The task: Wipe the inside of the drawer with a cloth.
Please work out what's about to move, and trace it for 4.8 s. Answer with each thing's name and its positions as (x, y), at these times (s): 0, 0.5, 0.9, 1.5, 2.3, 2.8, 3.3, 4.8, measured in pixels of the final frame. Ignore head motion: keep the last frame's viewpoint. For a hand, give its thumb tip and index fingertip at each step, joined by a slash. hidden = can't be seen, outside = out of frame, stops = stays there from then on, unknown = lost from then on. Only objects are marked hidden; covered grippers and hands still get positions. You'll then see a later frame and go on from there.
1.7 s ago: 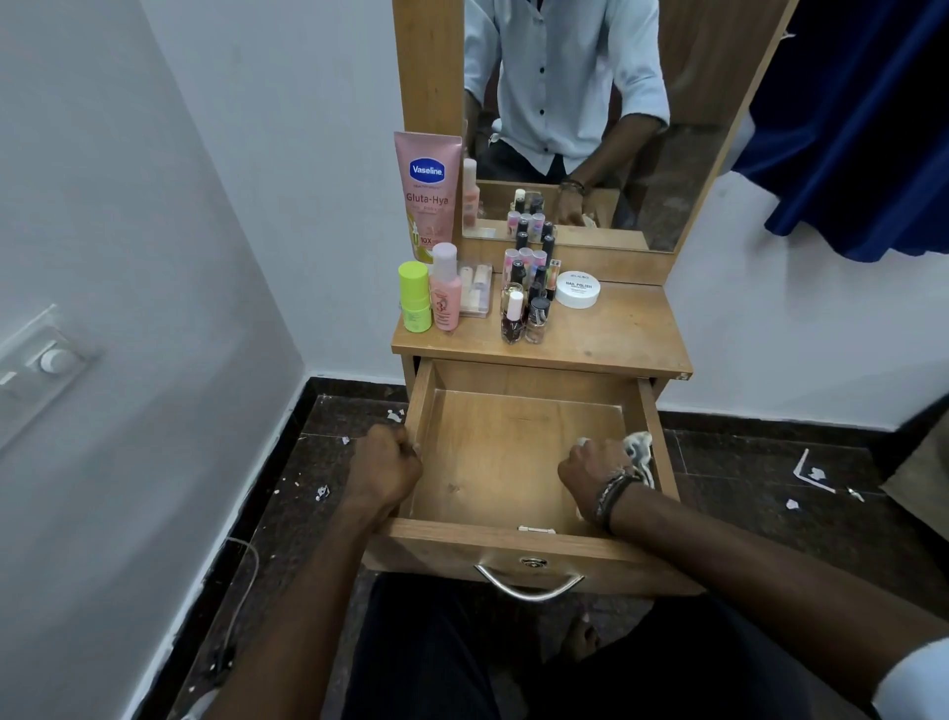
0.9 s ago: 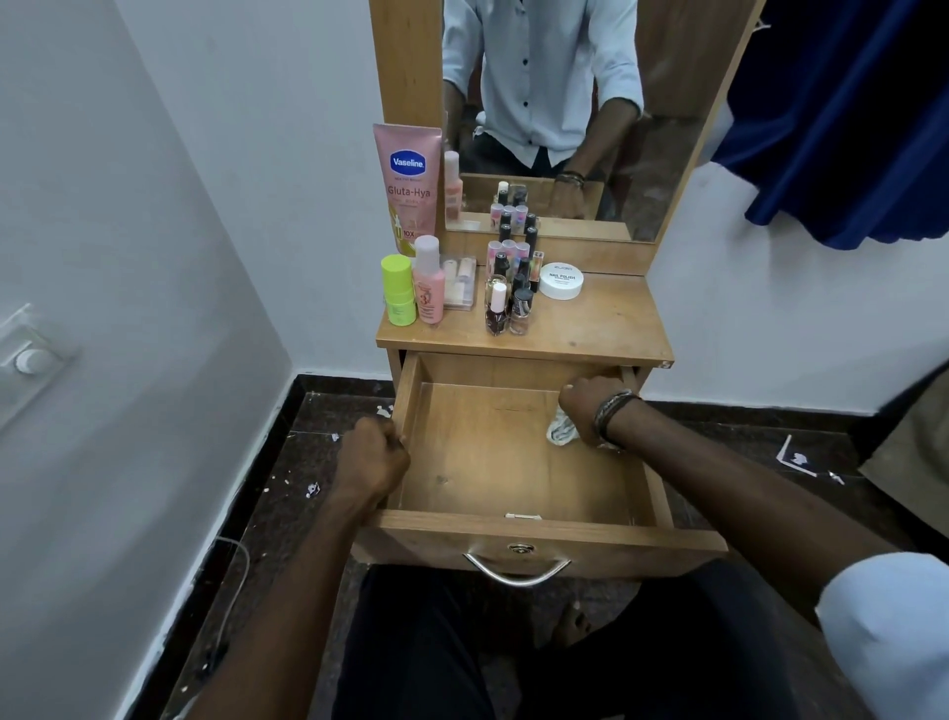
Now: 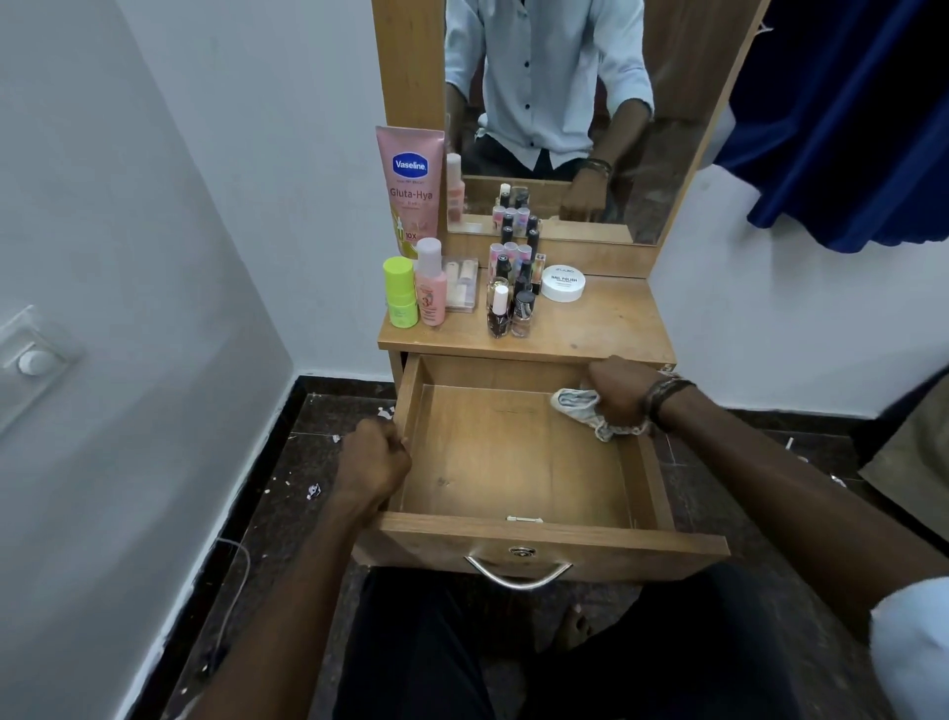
green and white checked cloth: (584, 410) (616, 436) (628, 455) (645, 512) (547, 516) (494, 512) (394, 490) (423, 480)
left hand: (401, 440)/(399, 461) (400, 442)/(400, 465) (396, 445)/(405, 461) (403, 441)/(406, 460) (400, 438)/(397, 458) (400, 440)/(392, 459) (328, 388)/(402, 443) (398, 436)/(394, 475)
right hand: (606, 408)/(602, 406) (642, 448)/(622, 426) (641, 488)/(615, 452) (669, 530)/(635, 503) (573, 576)/(558, 535) (498, 557)/(484, 492) (411, 473)/(404, 466) (452, 502)/(434, 499)

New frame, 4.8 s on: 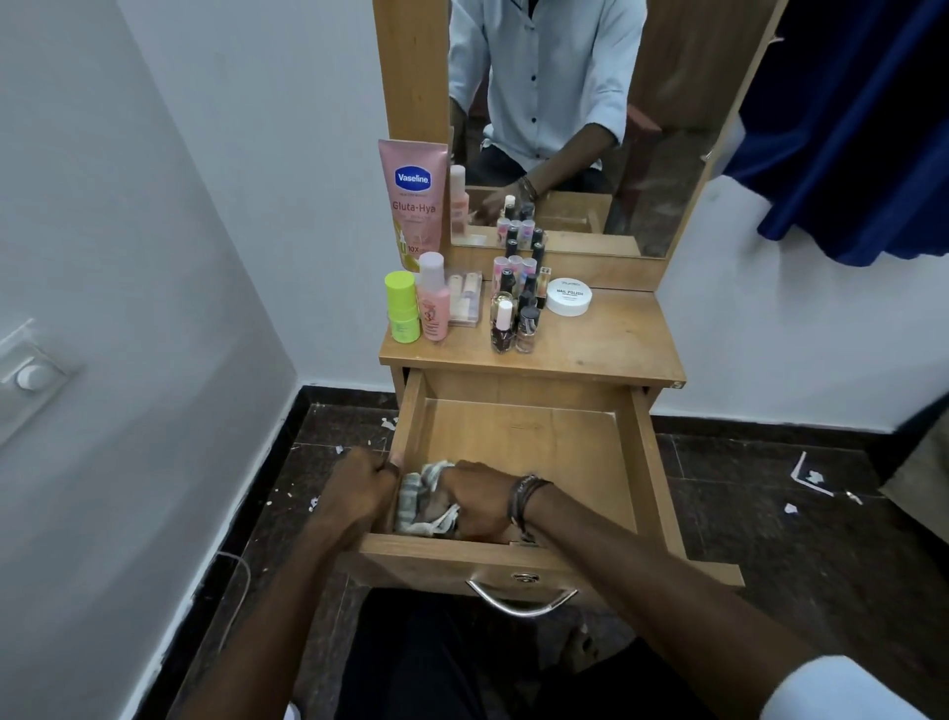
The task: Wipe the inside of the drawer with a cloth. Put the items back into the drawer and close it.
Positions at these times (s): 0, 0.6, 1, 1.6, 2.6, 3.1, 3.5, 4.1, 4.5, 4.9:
green and white checked cloth: (424, 500) (491, 411) (579, 417) (608, 534) (534, 471) (590, 472) (651, 334) (643, 330) (624, 322) (624, 322)
left hand: (398, 454)/(394, 495) (402, 453)/(394, 496) (400, 456)/(391, 500) (399, 455)/(397, 491) (506, 420)/(481, 407) (552, 453)/(548, 412) (605, 329)/(604, 306) (616, 352)/(612, 309) (426, 273)/(430, 280) (361, 183)/(340, 167)
right hand: (453, 523)/(435, 520) (507, 432)/(498, 427) (593, 446)/(576, 438) (592, 520)/(588, 511) (539, 437)/(516, 439) (597, 444)/(589, 454) (679, 317)/(681, 337) (656, 333)/(674, 332) (687, 283)/(682, 282) (480, 138)/(481, 151)

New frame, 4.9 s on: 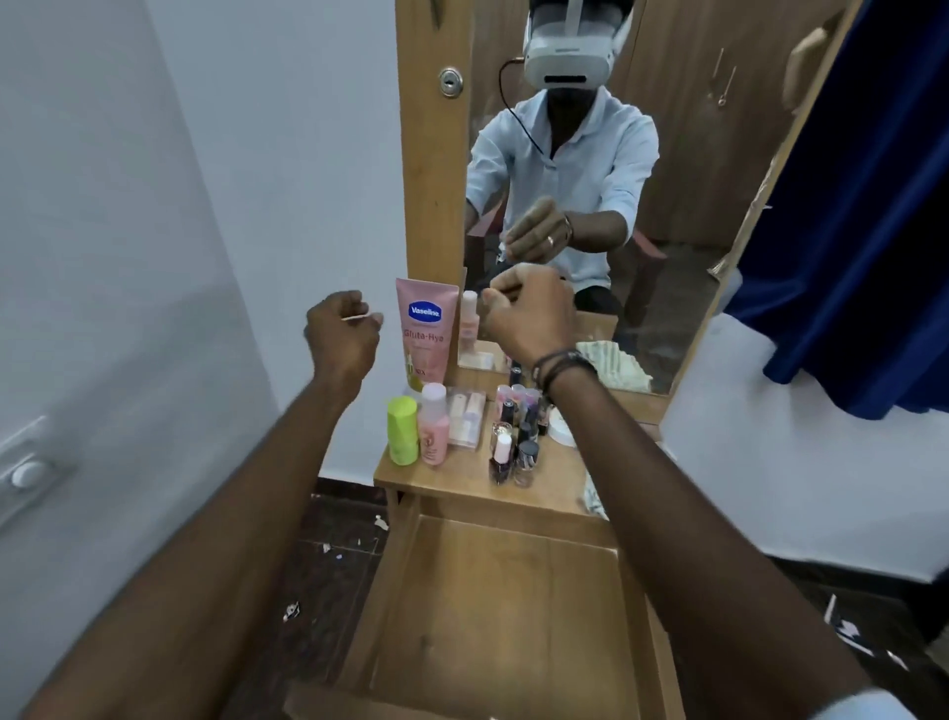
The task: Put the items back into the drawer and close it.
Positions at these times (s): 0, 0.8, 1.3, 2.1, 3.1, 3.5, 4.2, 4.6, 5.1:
pink Vaseline lotion tube: (426, 334) (439, 245) (481, 551) (438, 580) (425, 589) stops
clear plastic cosmetics box: (463, 417) (463, 417) (463, 417) (463, 417) (463, 417) (463, 417) (459, 419) (410, 407) (337, 408)
left hand: (376, 314)/(359, 298) (416, 261)/(426, 233) (460, 556)/(463, 526) (441, 558)/(436, 556) (354, 413)/(348, 415) (407, 412)/(393, 415) (392, 417)/(379, 409) (374, 416)/(367, 415) (301, 421)/(299, 426)
right hand: (488, 291)/(488, 302) (462, 255)/(460, 242) (500, 555)/(490, 539) (438, 603)/(437, 592) (458, 576)/(478, 571) (448, 594)/(465, 579) (456, 597)/(474, 585) (451, 602)/(470, 595) (456, 604)/(472, 603)

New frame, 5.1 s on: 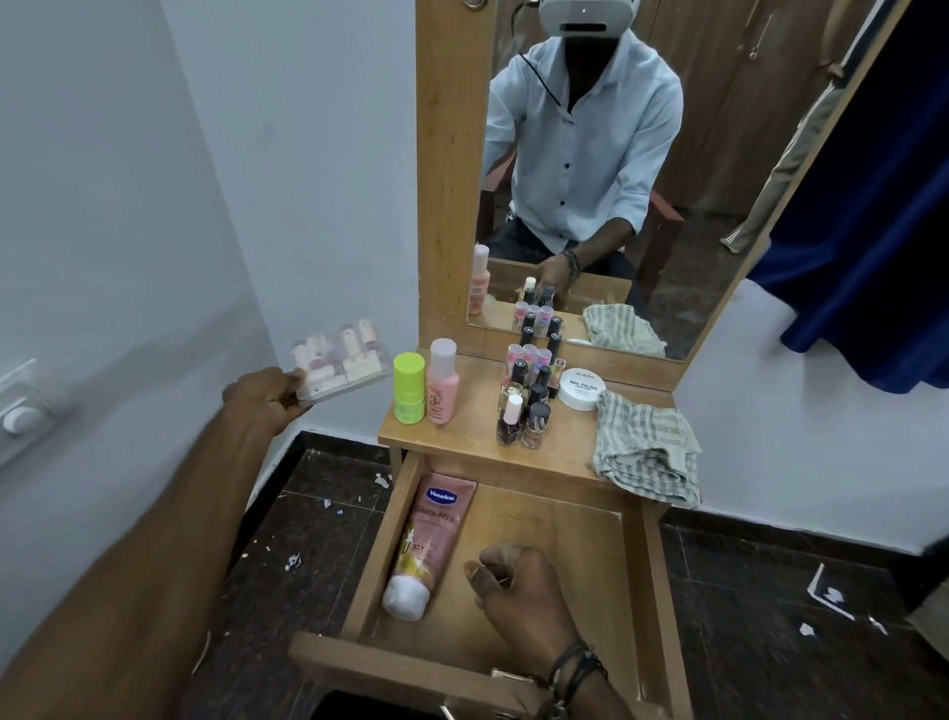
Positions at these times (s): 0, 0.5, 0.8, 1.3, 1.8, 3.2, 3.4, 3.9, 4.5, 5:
clear plastic cosmetics box: (340, 362) (375, 295) (560, 481) (584, 595) (596, 554) (658, 613) stops
lime green bottle: (409, 387) (409, 387) (409, 387) (409, 387) (409, 387) (408, 386) (410, 386) (462, 517) (487, 529) (487, 501)
pink bottle with pale cap: (442, 383) (442, 383) (442, 383) (442, 383) (442, 383) (440, 372) (442, 370) (520, 524) (508, 524) (503, 526)
left hand: (302, 375)/(300, 380) (330, 329)/(340, 307) (469, 460)/(477, 440) (518, 566)/(508, 562) (534, 540)/(521, 539) (436, 396)/(398, 349) (427, 386)/(415, 361) (468, 535)/(471, 490) (481, 522)/(493, 496) (472, 538)/(486, 482)
right hand: (460, 561)/(476, 561) (535, 507)/(522, 510) (665, 487)/(628, 486) (559, 615)/(584, 562) (595, 577)/(597, 548) (438, 406)/(459, 347) (439, 395)/(456, 342) (506, 531)/(507, 512) (525, 545)/(514, 513) (513, 554)/(515, 479)

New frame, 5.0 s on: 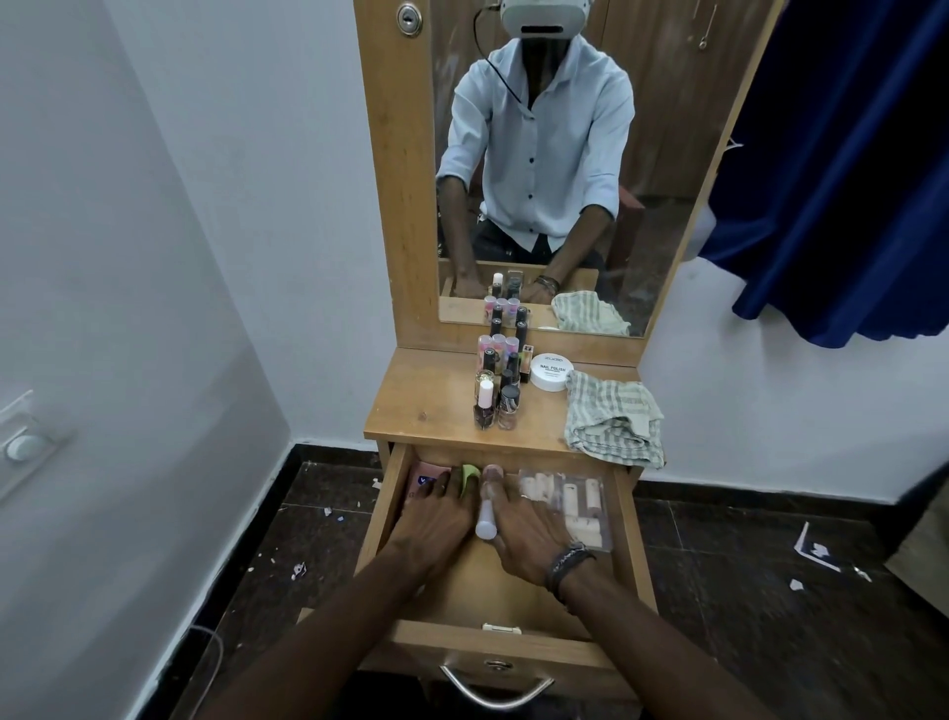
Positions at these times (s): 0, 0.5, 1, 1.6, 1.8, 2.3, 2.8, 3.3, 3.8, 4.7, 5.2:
pink bottle with pale cap: (488, 503) (490, 505) (488, 505) (492, 504) (492, 504) (492, 504) (492, 504) (492, 504) (492, 504) (492, 499) (504, 476)
dark nail polish with white cap: (485, 402) (485, 402) (485, 402) (485, 402) (485, 402) (484, 399) (474, 508) (459, 549) stops
glitter nail polish with dark grey cap: (507, 408) (507, 408) (507, 408) (507, 408) (507, 408) (509, 404) (510, 505) (482, 561) stops
left hand: (461, 518)/(470, 466) (459, 521)/(470, 463) (454, 518)/(466, 459) (462, 454)/(468, 442) (486, 415)/(465, 384) (487, 420)/(480, 396) (479, 523)/(483, 513) (462, 541)/(470, 536) (440, 519)/(468, 501) (462, 506)/(486, 483) (452, 497)/(475, 477)
right hand: (500, 528)/(496, 460) (481, 538)/(495, 466) (475, 545)/(493, 464) (522, 447)/(524, 461) (518, 409)/(533, 381) (510, 420)/(525, 381) (501, 520)/(502, 510) (483, 577)/(482, 567) (509, 564)/(495, 533) (494, 529)/(484, 490) (505, 478)/(505, 448)

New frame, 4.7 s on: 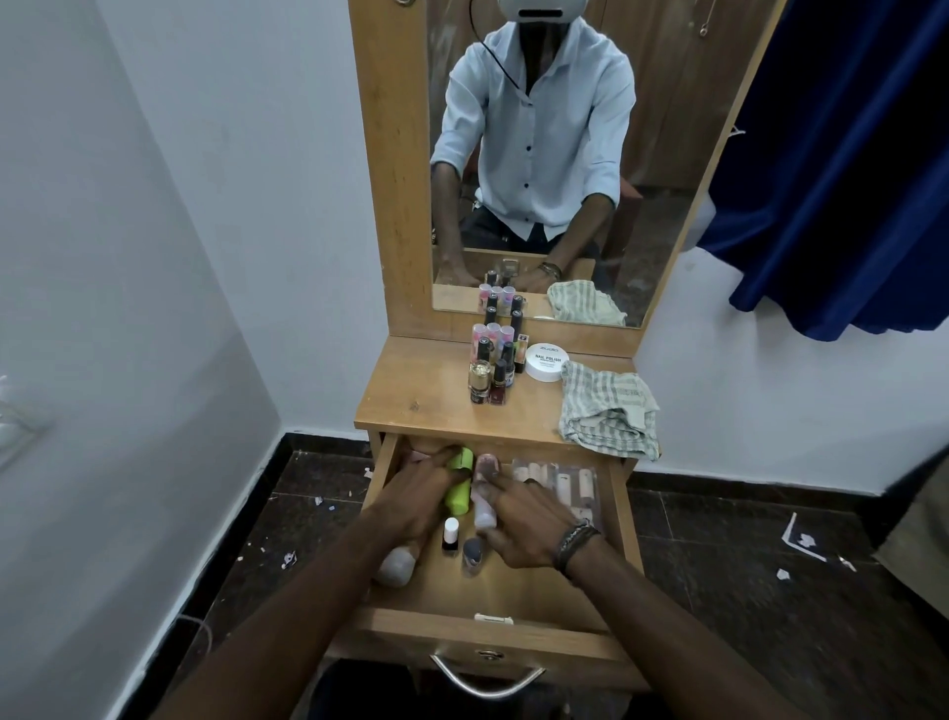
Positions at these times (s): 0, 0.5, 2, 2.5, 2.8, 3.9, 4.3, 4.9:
lime green bottle: (461, 481) (462, 479) (460, 464) (468, 460) stops
pink bottle with pale cap: (485, 491) (498, 468) (492, 470) (479, 495) (475, 498) (450, 487) (449, 493) (460, 501)
dark nail polish with white cap: (451, 536) (451, 536) (451, 536) (451, 536) (451, 536) (450, 533) (460, 534) (496, 526)
left hand: (454, 498)/(479, 474) (444, 488)/(468, 468) (462, 461)/(462, 445) (461, 457)/(467, 448) (445, 469)/(453, 458) (460, 480)/(471, 474) (459, 496)/(465, 477) (458, 545)/(464, 510)
right hand: (486, 521)/(476, 481) (498, 469)/(499, 439) (488, 477)/(500, 451) (485, 510)/(483, 490) (475, 512)/(477, 492) (436, 537)/(458, 507) (450, 535)/(465, 541) (482, 527)/(498, 535)

